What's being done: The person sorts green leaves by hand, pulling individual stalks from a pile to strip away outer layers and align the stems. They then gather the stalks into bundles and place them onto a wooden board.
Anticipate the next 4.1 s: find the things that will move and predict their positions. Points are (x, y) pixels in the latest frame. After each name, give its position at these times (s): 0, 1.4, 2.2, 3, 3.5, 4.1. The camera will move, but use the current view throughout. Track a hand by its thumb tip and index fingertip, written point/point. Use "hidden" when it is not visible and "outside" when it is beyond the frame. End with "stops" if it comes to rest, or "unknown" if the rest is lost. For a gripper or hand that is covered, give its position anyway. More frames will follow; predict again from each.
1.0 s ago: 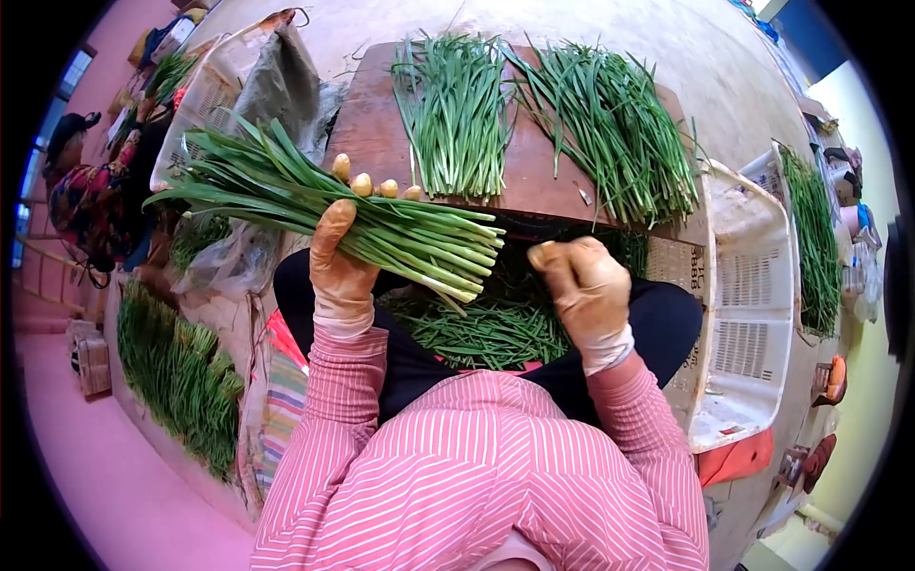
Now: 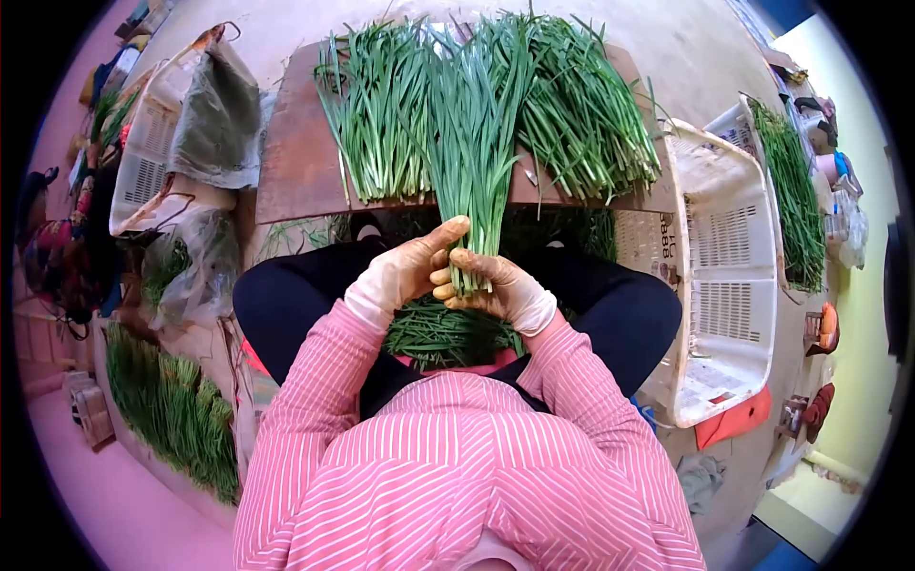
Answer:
bunch of green chives: (473, 164) (460, 159) (484, 169) (451, 158) (459, 177) (461, 194)
left hand: (453, 219)/(471, 247) (469, 250)/(482, 222) (494, 296)/(505, 294) (459, 318)/(488, 297) (464, 310)/(490, 290) (460, 286)/(488, 284)
right hand: (467, 249)/(440, 261) (433, 304)/(470, 215) (490, 211)/(483, 208) (460, 186)/(481, 148) (499, 201)/(525, 168) (429, 358)/(414, 339)

